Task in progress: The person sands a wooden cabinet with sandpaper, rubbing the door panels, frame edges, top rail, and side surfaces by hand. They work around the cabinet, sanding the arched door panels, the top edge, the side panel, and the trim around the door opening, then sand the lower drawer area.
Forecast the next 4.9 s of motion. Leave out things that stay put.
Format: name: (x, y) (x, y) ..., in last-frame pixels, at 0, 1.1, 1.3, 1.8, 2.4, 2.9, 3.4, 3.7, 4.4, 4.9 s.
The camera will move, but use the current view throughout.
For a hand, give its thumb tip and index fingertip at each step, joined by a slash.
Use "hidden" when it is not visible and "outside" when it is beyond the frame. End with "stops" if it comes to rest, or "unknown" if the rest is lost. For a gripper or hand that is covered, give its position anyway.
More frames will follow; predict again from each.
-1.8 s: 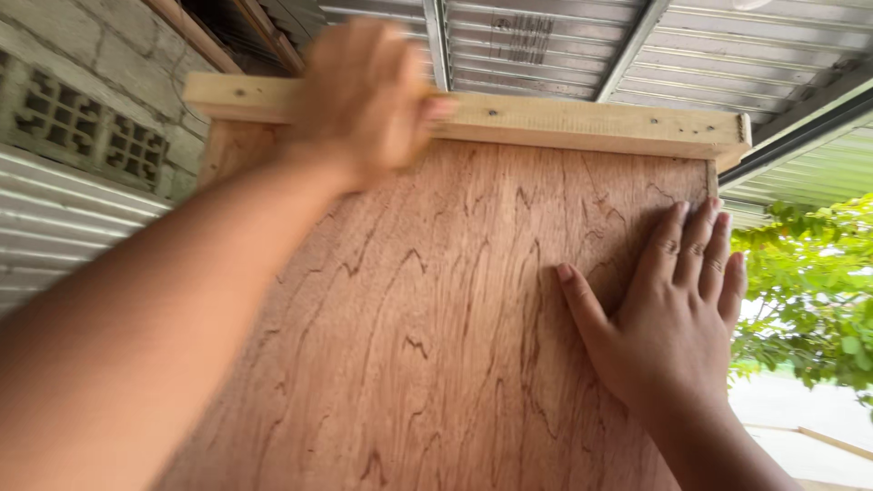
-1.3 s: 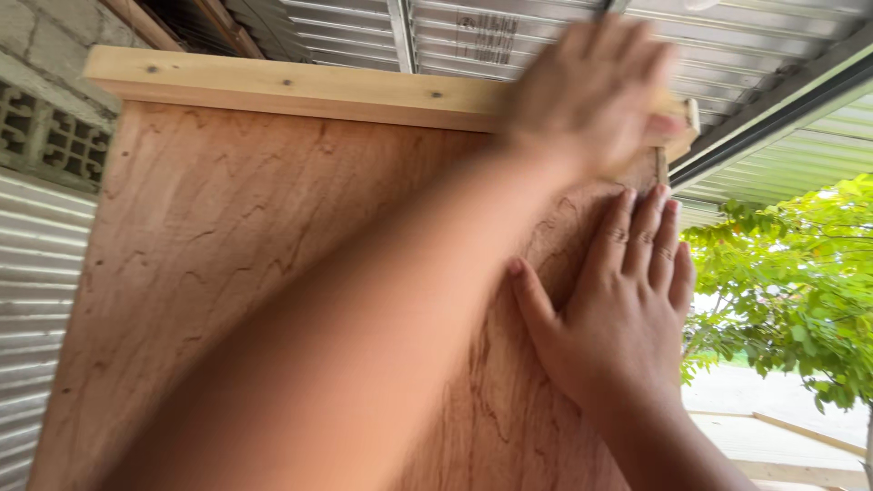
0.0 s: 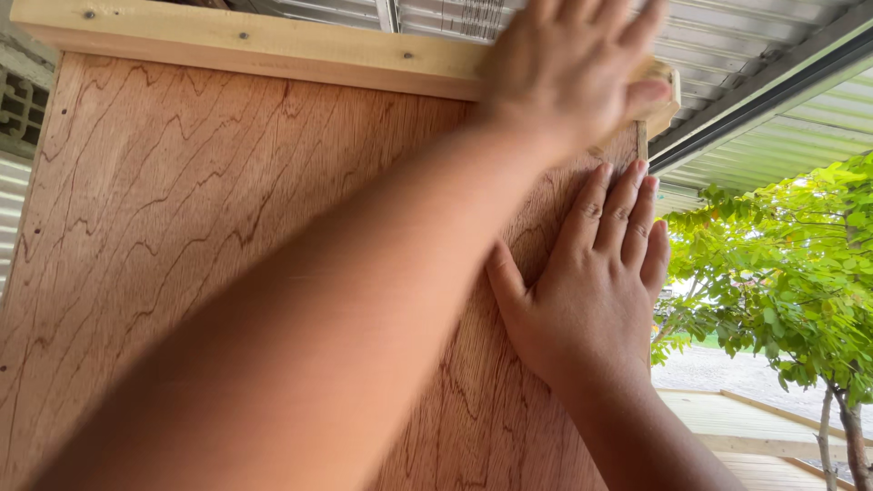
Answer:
yellow-backed sandpaper sheet: (649, 74) (693, 89) (576, 97) (660, 99) (161, 56) (556, 91) (683, 103) (480, 80) (77, 62) (123, 50)
left hand: (701, 85)/outside (689, 113)/(680, 16) (604, 111)/(606, 0) (665, 119)/(651, 28) (211, 75)/outside (573, 122)/(561, 34) (677, 120)/(692, 43) (485, 105)/(499, 19) (115, 89)/outside (131, 56)/(141, 55)
right hand: (493, 240)/(617, 169) (491, 250)/(615, 169) (487, 244)/(611, 175) (502, 248)/(613, 175) (510, 235)/(634, 175) (497, 238)/(624, 175) (517, 246)/(623, 173) (505, 230)/(636, 168) (528, 236)/(649, 178) (473, 250)/(572, 194)

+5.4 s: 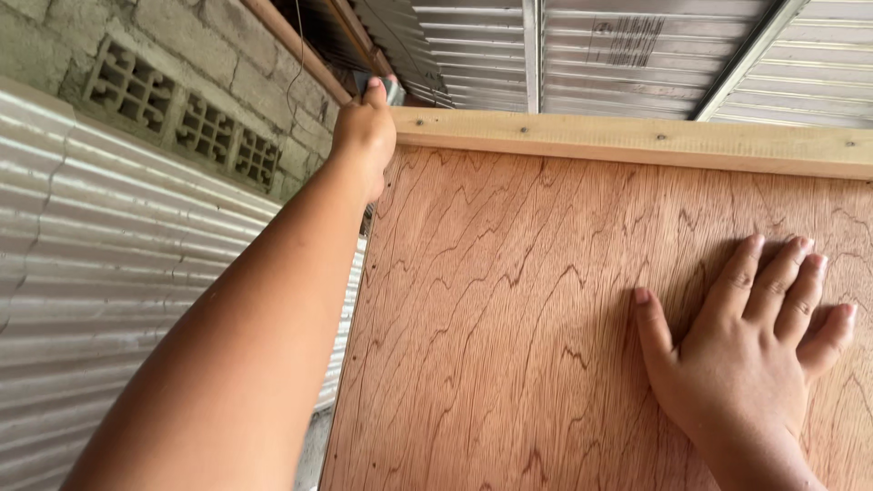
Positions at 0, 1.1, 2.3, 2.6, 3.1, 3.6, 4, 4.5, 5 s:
yellow-backed sandpaper sheet: (387, 90) (485, 111) outside (646, 269) outside (850, 384) (762, 235) (779, 248) (759, 244)
left hand: (373, 85)/(377, 109) (533, 111)/(533, 95) outside (718, 356)/(700, 354) outside (772, 283)/(774, 241) (723, 276)/(728, 210) stops
right hand: (647, 296)/(770, 241) (706, 361)/(858, 299) outside/(657, 464) outside/(653, 465) outside outside (753, 235)/(717, 229) (767, 238)/(741, 217) (746, 241)/(722, 230)

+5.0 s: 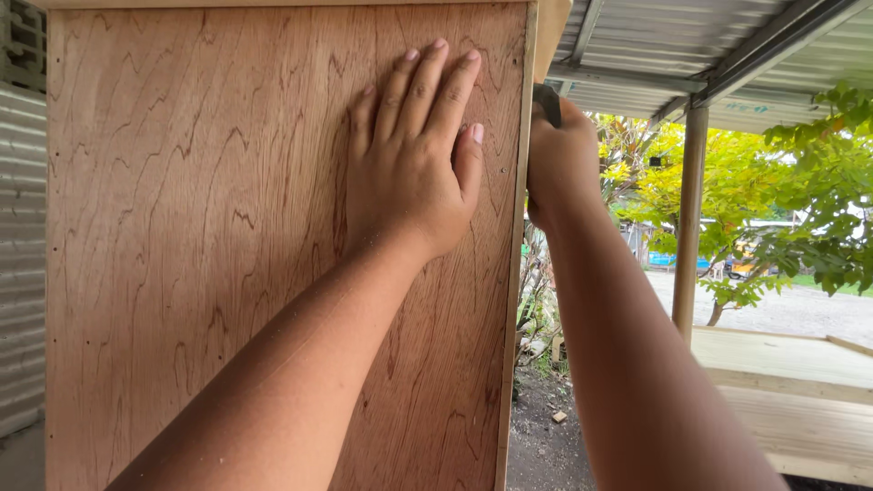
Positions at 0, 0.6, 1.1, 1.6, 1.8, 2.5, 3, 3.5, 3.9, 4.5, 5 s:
yellow-backed sandpaper sheet: (547, 104) (537, 111) (530, 123) (522, 117) (529, 99) (500, 366) (489, 304) (438, 257) (427, 268) (450, 142) (455, 120)
left hand: (469, 130)/(465, 55) (463, 132)/(460, 57) (457, 131)/(455, 53) (450, 129)/(451, 53) (452, 128)/(453, 49) (443, 213)/(438, 142) (434, 266)/(421, 196) (430, 201)/(386, 132) unknown
right hand: (533, 102)/(518, 93) (523, 112)/(509, 106) (521, 123)/(515, 101) (514, 112)/(512, 84) (521, 90)/(517, 56) (503, 413)/(514, 363) (485, 320)/(483, 281) (433, 290)/(434, 248) (421, 293)/(424, 251) (437, 167)/(444, 129) (444, 147)/(448, 107)

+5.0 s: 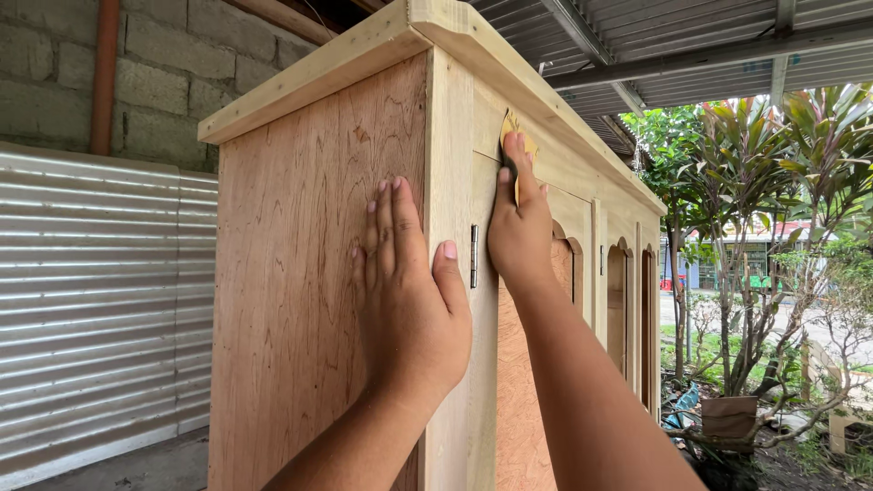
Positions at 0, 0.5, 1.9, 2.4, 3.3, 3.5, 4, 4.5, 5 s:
yellow-backed sandpaper sheet: (514, 150) (499, 146) (493, 148) (438, 147) (474, 103) (417, 105) (470, 125) (459, 127) (521, 165)
left hand: (446, 246)/(396, 181) (436, 248)/(387, 182) (347, 120)/(282, 92) (359, 130)/(292, 99) (484, 140)/(483, 128) (415, 126)/(424, 111) (451, 161)/(464, 129) (483, 162)/(494, 138) (516, 187)/(530, 169)
right hand: (503, 179)/(506, 140) (484, 183)/(485, 135) (483, 180)/(477, 129) (439, 183)/(432, 147) (493, 157)/(497, 105) (437, 148)/(417, 104) (481, 167)/(468, 132) (541, 220)/(553, 183) (532, 219)/(545, 194)

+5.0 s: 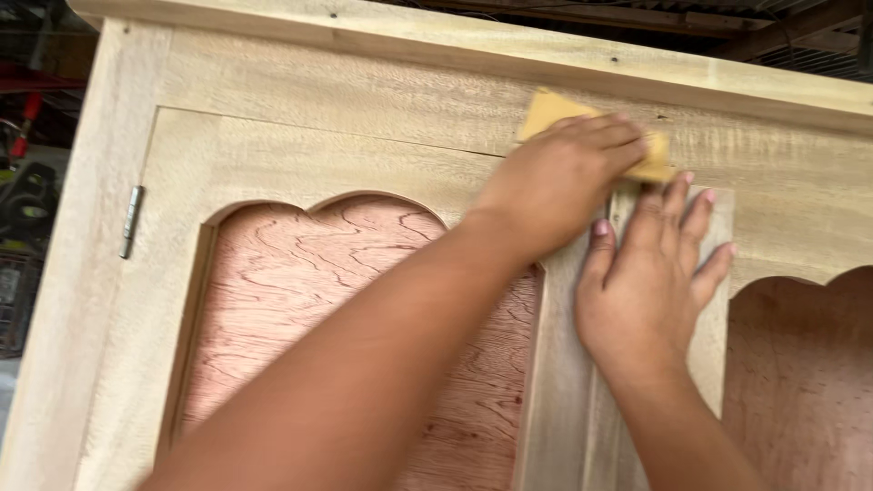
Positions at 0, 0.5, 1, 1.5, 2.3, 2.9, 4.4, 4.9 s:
yellow-backed sandpaper sheet: (589, 136) (231, 86) (590, 119) (263, 74) (213, 74) (372, 121) (253, 92) (590, 145)
left hand: (580, 172)/(617, 140) (242, 130)/(247, 102) (606, 161)/(621, 139) (302, 104)/(316, 67) (258, 96)/(272, 59) (398, 144)/(405, 129) (278, 116)/(299, 99) (585, 171)/(599, 147)
right hand: (602, 223)/(660, 179) (608, 231)/(663, 178) (612, 231)/(665, 175) (620, 233)/(673, 179) (616, 233)/(670, 180) stops

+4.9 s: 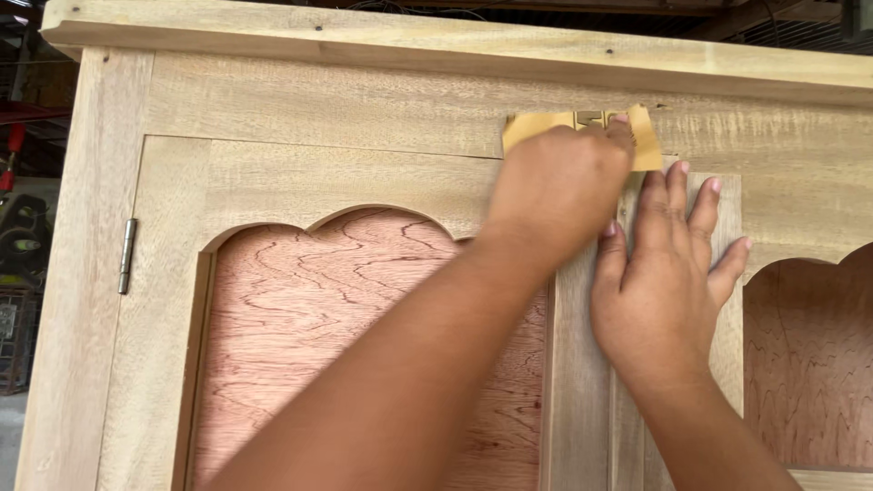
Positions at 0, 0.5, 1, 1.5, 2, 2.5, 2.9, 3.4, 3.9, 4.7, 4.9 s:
yellow-backed sandpaper sheet: (581, 136) (406, 132) (535, 200) (312, 97) (539, 130) (463, 163) (283, 157) (313, 112) (531, 137) (515, 329) (516, 476)
left hand: (578, 163)/(590, 137) (419, 145)/(422, 140) (554, 201)/(586, 158) (364, 128)/(366, 114) (578, 181)/(615, 134) (474, 196)/(502, 152) (343, 184)/(357, 148) (367, 137)/(387, 135) (583, 172)/(590, 129) (558, 370)/(575, 304) outside/(572, 429)
right hand: (612, 227)/(663, 171) (613, 228)/(662, 169) (615, 230)/(665, 166) (616, 231)/(667, 170) (616, 226)/(665, 166) (615, 229)/(665, 171) (615, 230)/(663, 169) (616, 230)/(665, 168) (669, 286)/(694, 215) (654, 398)/(660, 328) (658, 398)/(664, 329)

